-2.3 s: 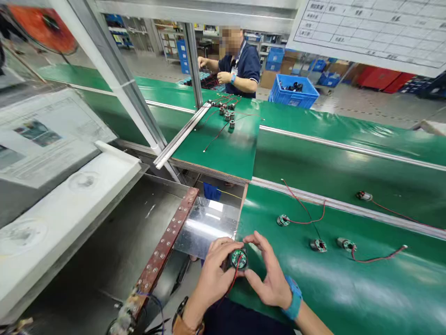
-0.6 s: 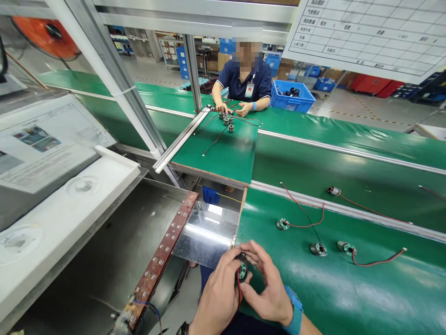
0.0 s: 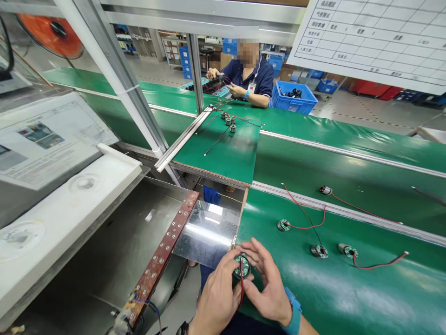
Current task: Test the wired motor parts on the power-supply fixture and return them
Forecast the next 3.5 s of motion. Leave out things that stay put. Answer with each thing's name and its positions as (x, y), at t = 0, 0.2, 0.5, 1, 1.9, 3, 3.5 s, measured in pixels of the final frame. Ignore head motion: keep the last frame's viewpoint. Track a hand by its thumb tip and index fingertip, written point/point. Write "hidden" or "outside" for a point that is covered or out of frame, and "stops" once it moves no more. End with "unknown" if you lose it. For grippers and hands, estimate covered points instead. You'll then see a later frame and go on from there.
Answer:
black motor housing with green board and red wire: (241, 266) (245, 265) (245, 267) (229, 262) (207, 257) (146, 280) (132, 251)
small metal stator with red-black wire: (325, 190) (325, 190) (325, 190) (325, 190) (329, 229) hidden hidden
left hand: (244, 277)/(242, 264) (243, 276)/(245, 257) (244, 273)/(247, 256) (236, 269)/(220, 252) (213, 262)/(198, 244) (113, 329)/(148, 292) outside
right hand: (244, 278)/(253, 242) (246, 278)/(254, 244) (246, 274)/(253, 245) (297, 220)/(299, 232) (337, 217)/(341, 226) (152, 286)/(142, 281) (149, 239)/(150, 231)

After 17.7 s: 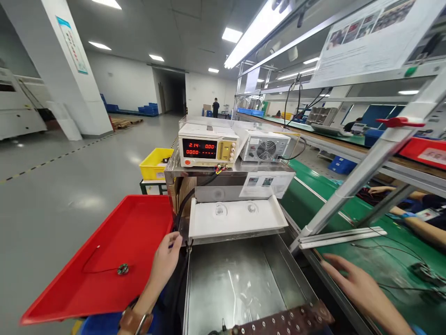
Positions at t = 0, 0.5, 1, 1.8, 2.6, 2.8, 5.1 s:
white fixture tray with clear shield: (236, 216) (236, 216) (242, 252) (248, 272) (251, 281) (246, 280) (271, 284)
left hand: (180, 235)/(179, 233) (194, 215)/(194, 214) (180, 251)/(180, 253) (189, 277)/(190, 273) (190, 281)/(193, 274) unknown
right hand: (324, 268)/(320, 259) (279, 216)/(278, 217) (302, 240)/(307, 244) (297, 261)/(301, 267) (297, 266)/(300, 275) (293, 266)/(297, 275) unknown

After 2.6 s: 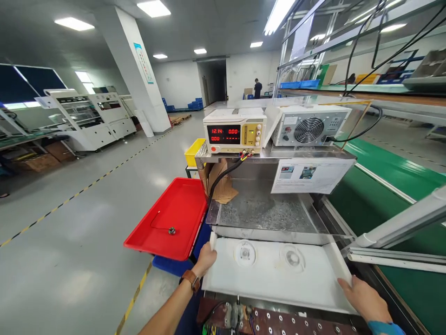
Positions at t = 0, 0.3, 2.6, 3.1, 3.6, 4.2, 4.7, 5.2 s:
white fixture tray with clear shield: (273, 271) (271, 268) (295, 282) stops

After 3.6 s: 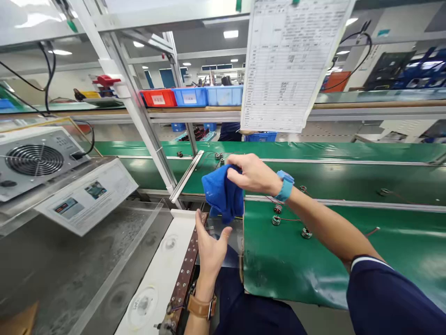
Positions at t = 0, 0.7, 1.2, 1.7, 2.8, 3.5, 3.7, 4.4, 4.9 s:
small metal stator with red-black wire: (277, 208) (277, 208) (277, 208) (277, 208) (204, 200) (131, 323) (131, 317) (142, 308) (139, 308)
blue cloth: (223, 193) (258, 254) (258, 253) (255, 247) (224, 234) stops
right hand: (229, 170)/(228, 172) (254, 190)/(255, 193) (239, 228)/(239, 214) (243, 217)/(240, 212) (187, 217)/(180, 208) (124, 328)/(136, 307) (120, 320)/(139, 302) (143, 316)/(139, 310) (136, 319)/(137, 308)

